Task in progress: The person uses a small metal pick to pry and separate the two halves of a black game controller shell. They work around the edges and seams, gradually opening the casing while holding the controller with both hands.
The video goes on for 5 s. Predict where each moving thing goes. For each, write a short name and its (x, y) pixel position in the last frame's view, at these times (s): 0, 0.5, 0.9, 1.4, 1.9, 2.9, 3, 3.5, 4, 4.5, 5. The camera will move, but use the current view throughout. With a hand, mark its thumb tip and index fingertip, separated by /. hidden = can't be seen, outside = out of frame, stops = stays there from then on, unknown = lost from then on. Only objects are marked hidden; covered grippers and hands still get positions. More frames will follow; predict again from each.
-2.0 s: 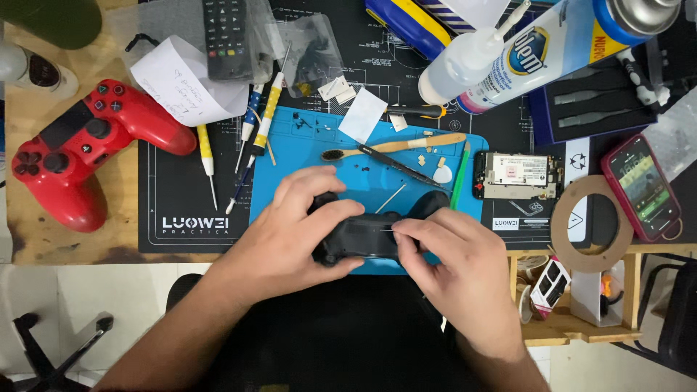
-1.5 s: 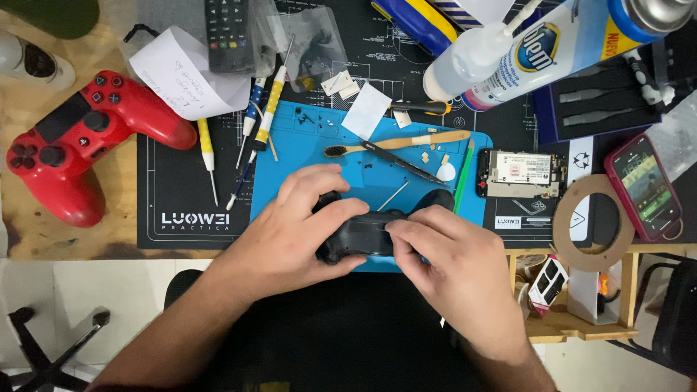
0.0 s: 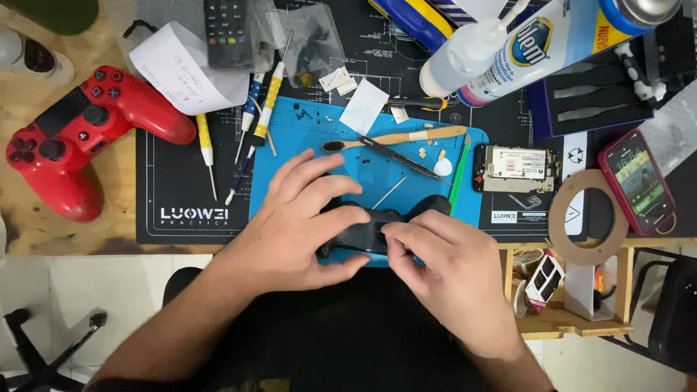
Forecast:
black game controller: (374, 229) (372, 226) (371, 227) (372, 227) (371, 228) (371, 227) (370, 227) (371, 222) (375, 192) (373, 197) (372, 197)
small metal pick: (381, 230) (378, 224) (376, 226) (378, 222) (378, 221) (376, 220) (376, 223) (386, 229) (406, 219) (383, 203) (373, 207)
left hand: (367, 257)/(361, 224) (368, 253)/(362, 217) (369, 254)/(362, 218) (370, 253)/(364, 219) (370, 252)/(363, 220) (369, 253)/(363, 219) (369, 252)/(362, 220) (346, 207)/(336, 169) (345, 219)/(319, 209) (347, 217)/(326, 216) (348, 217)/(332, 216)
right hand: (398, 233)/(388, 238) (392, 225)/(383, 226) (393, 227)/(382, 230) (386, 223)/(382, 225) (387, 223)/(382, 224) (387, 221)/(381, 223) (386, 225)/(380, 225) (398, 231)/(390, 228) (417, 227)/(418, 217) (393, 203)/(389, 198) (387, 205)/(380, 202)

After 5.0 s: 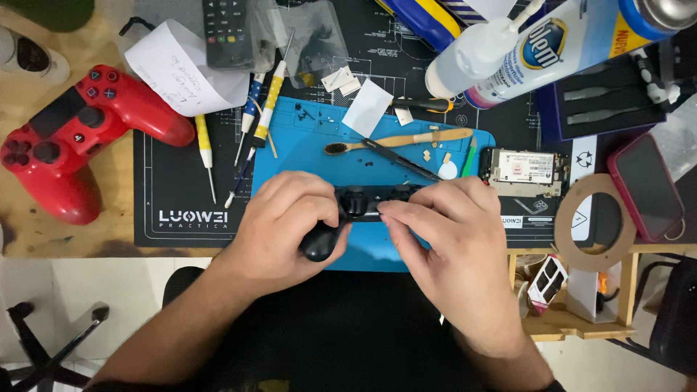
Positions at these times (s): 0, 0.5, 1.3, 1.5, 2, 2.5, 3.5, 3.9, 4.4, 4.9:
right hand: (390, 212)/(383, 208) (381, 214)/(376, 215) (379, 216)/(375, 216) (377, 218)/(371, 218) (376, 216)/(372, 220) (375, 218)/(371, 224) (378, 211)/(374, 219) (376, 213)/(369, 220) (378, 212)/(378, 220) (390, 215)/(387, 200)

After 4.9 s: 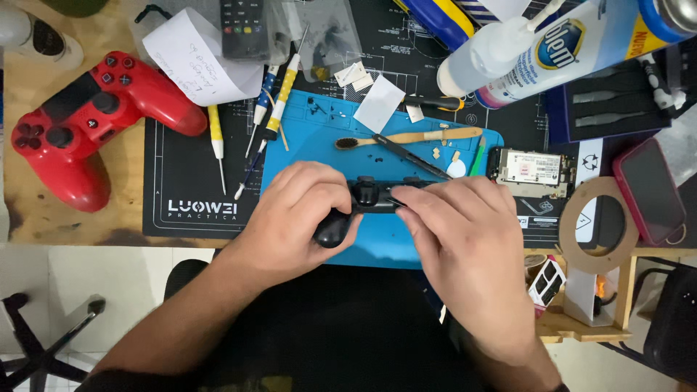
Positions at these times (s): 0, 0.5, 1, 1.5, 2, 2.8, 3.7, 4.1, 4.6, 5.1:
small metal pick: (394, 201) (377, 209) (374, 205) (368, 208) (367, 208) (381, 207) (389, 203) (390, 202) (378, 206) (371, 204)
right hand: (401, 208)/(398, 194) (386, 210)/(386, 209) (392, 208)/(388, 212) (384, 210)/(382, 224) (383, 211)/(379, 221) (399, 203)/(390, 210) (401, 199)/(394, 204) (402, 197)/(394, 202) (393, 203)/(387, 210) (381, 202)/(383, 214)

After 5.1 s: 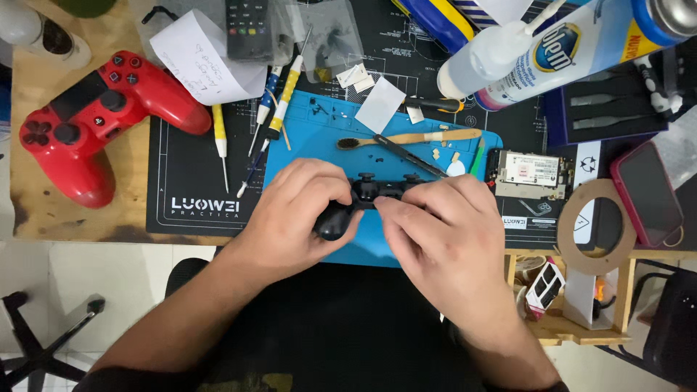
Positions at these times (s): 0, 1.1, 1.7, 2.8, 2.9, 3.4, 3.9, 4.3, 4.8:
small metal pick: (372, 203) (370, 204) (368, 202) (379, 204) (382, 201) (391, 201) (432, 201) (401, 208) (387, 191)
left hand: (360, 214)/(346, 201) (361, 211)/(346, 200) (361, 214)/(346, 199) (361, 212)/(346, 201) (361, 212)/(346, 201) (364, 214)/(348, 197) (349, 199)/(336, 143) (338, 185)/(336, 132) (333, 192)/(332, 129)
right hand: (382, 201)/(383, 213) (387, 203)/(379, 212) (384, 200)/(374, 208) (393, 199)/(386, 209) (399, 197)/(389, 205) (404, 198)/(398, 205) (447, 200)/(442, 194) (411, 214)/(405, 208) (406, 200)/(392, 191)

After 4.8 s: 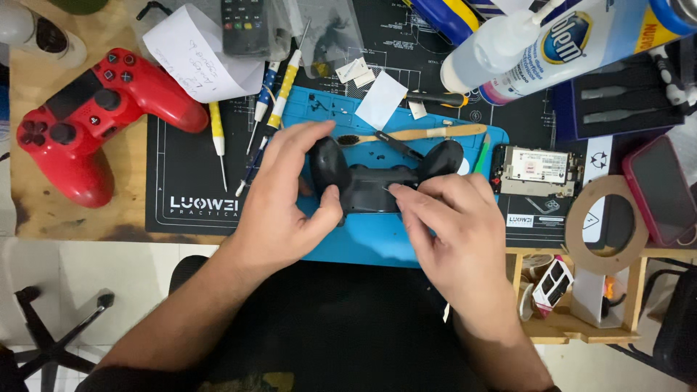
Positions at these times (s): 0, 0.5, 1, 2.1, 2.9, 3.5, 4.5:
small metal pick: (388, 189) (423, 201) (426, 209) (408, 210) (422, 207) stops
left hand: (333, 191)/(331, 126) (342, 195)/(331, 173) (381, 217)/(383, 175) (390, 210)/(386, 182) stops
right hand: (407, 199)/(393, 190) (433, 206)/(432, 204) (437, 213)/(438, 207) (415, 215)/(413, 210) (428, 210)/(429, 203) stops

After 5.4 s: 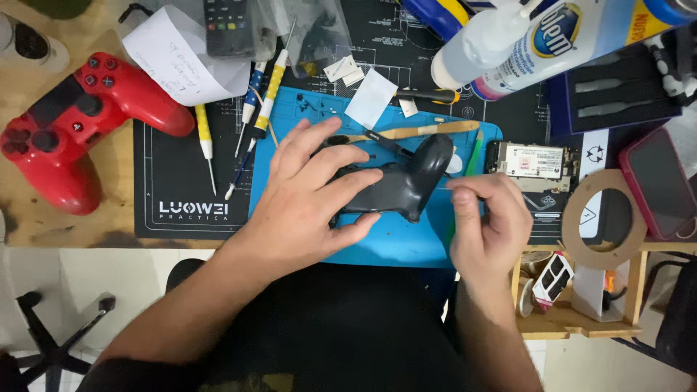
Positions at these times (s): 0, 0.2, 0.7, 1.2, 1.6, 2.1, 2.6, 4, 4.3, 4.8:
small metal pick: (444, 188) (458, 170) (451, 156) (451, 151) (451, 152) (450, 153) (453, 149) (453, 153) stops
right hand: (463, 188)/(450, 189) (475, 176)/(464, 171) (467, 160)/(459, 157) (463, 158)/(459, 155) (466, 153)/(460, 154) (463, 152)/(459, 154) (464, 146)/(463, 149) (463, 148)/(468, 155) (463, 149)/(467, 155) (464, 157)/(459, 163)

